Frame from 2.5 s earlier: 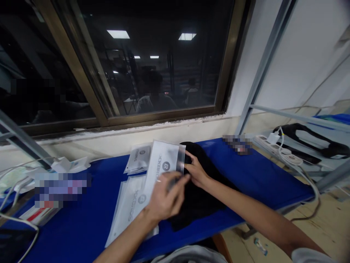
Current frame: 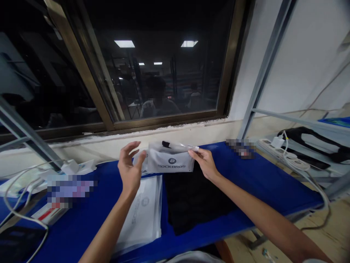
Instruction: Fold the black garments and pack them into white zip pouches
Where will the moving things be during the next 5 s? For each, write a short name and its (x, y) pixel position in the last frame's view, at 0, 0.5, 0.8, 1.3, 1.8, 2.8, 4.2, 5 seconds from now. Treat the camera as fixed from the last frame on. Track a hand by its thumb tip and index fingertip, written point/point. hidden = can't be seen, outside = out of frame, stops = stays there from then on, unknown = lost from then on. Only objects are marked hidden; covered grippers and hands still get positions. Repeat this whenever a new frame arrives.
white zip pouch: (171, 159) (178, 167) (184, 154) (180, 149) (148, 154) (145, 158) stops
left hand: (149, 150)/(142, 144) (188, 151)/(189, 153) (165, 143)/(166, 144) (165, 140)/(162, 140) (143, 142)/(136, 138) (168, 144)/(168, 138) (189, 175)/(187, 171) (183, 188)/(185, 177)
right hand: (189, 152)/(187, 152) (187, 154)/(185, 158) (203, 140)/(202, 144) (197, 145)/(200, 149) (181, 165)/(181, 164) (200, 148)/(202, 148) (206, 171)/(199, 166) (218, 179)/(212, 174)

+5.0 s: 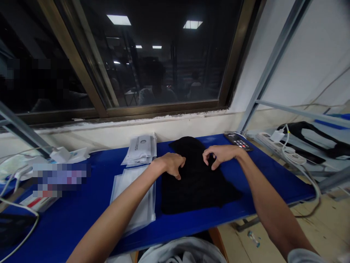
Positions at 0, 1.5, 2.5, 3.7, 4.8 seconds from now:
black garment: (196, 183) (191, 166) (192, 165) (182, 167) (177, 166)
left hand: (179, 179)/(182, 168) (178, 158)/(179, 154) (176, 166)/(188, 156) (173, 169)/(181, 159) (170, 153)/(173, 153)
right hand: (215, 171)/(209, 166) (197, 147)/(195, 144) (215, 166)/(209, 165) (186, 164)/(181, 160) (187, 154)/(185, 154)

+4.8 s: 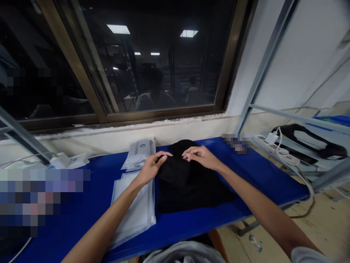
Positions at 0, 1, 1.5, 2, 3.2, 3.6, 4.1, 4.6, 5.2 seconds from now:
white zip pouch: (135, 205) (135, 205) (134, 197) (168, 156) (180, 165) (175, 159) (164, 153) (175, 152) (187, 159)
black garment: (176, 169) (182, 170) (185, 162) (188, 162) (196, 166) (188, 157) (180, 144) hidden hidden
left hand: (169, 156)/(172, 157) (163, 154)/(163, 156) (137, 193)/(143, 183) (173, 169)/(180, 147) (179, 162)/(176, 153) (177, 160)/(170, 151) (170, 154)/(166, 151) (155, 137)/(151, 132) (177, 143)/(178, 144)
right hand: (185, 157)/(183, 157) (180, 159)/(179, 155) (182, 158)/(181, 153) (185, 157)/(181, 152) (184, 159)/(183, 153) (185, 154)/(185, 141) (190, 147)/(188, 141) (194, 143)/(193, 143) (202, 139)/(201, 142)

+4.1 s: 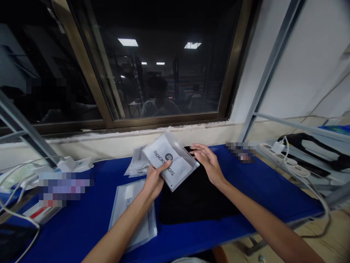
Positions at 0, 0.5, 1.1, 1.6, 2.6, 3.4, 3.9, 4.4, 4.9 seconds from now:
white zip pouch: (169, 160) (180, 160) (191, 167) (162, 168) (144, 154) stops
black garment: (194, 195) (194, 195) (194, 195) (194, 195) (194, 195) (196, 189) (195, 187) (195, 196) (194, 182)
left hand: (174, 161)/(170, 158) (160, 144)/(156, 138) (181, 150)/(182, 151) (162, 135)/(164, 134) (141, 144)/(138, 143) (154, 140)/(150, 136) (182, 151)/(185, 145) (192, 162)/(190, 162) (181, 165)/(183, 160)
right hand: (194, 155)/(192, 148) (198, 150)/(197, 150) (206, 147)/(205, 149) (188, 166)/(188, 166) (183, 170)/(180, 171) (201, 154)/(200, 152) (203, 151)/(204, 151) (215, 155)/(207, 151) (205, 162)/(203, 161)

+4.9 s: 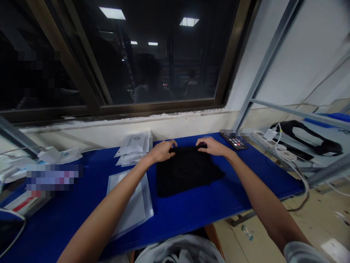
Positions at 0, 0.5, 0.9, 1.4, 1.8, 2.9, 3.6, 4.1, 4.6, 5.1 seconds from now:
black garment: (187, 169) (185, 160) (191, 165) (190, 170) (191, 166) (191, 180) (189, 168) (180, 172) (183, 166) (167, 163)
left hand: (174, 154)/(177, 148) (162, 164)/(169, 161) (162, 165)/(169, 158) (162, 167)/(168, 160) (167, 159)/(172, 158) (184, 172)/(186, 168) (184, 191)/(184, 189) (183, 193)/(182, 194) (177, 172)/(183, 165) (165, 159)/(166, 147)
right hand: (199, 150)/(197, 149) (206, 167)/(198, 163) (215, 156)/(213, 153) (214, 158)/(214, 158) (213, 158)/(208, 155) (208, 163)/(208, 157) (203, 162)/(194, 162) (173, 164)/(171, 164) (173, 154)/(175, 151) (175, 153)/(170, 143)

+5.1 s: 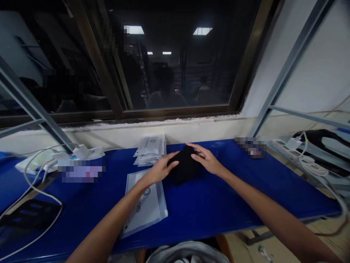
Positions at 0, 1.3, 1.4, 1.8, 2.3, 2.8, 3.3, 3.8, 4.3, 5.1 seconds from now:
white zip pouch: (145, 201) (153, 204) (155, 202) (173, 203) (175, 182) (179, 161) (185, 151) (188, 168) (193, 169) (171, 154)
black garment: (185, 165) (197, 157) (197, 159) (194, 161) (203, 184) (199, 166) (203, 162) (204, 167) (209, 171) (179, 144)
left hand: (180, 162)/(181, 150) (165, 196)/(168, 191) (168, 196)/(173, 189) (178, 180)/(178, 182) (196, 188)/(191, 187) (196, 182)/(192, 186) (174, 157)/(164, 141) (185, 167)/(178, 153) (193, 179)/(186, 161) (171, 154)/(168, 150)
right hand: (191, 156)/(185, 146) (196, 153)/(192, 151) (194, 155)/(191, 153) (191, 157)/(189, 154) (192, 177)/(188, 172) (193, 162)/(190, 158) (192, 158)/(193, 148) (190, 157)/(190, 156) (192, 164)/(189, 155) (191, 159)/(189, 153)

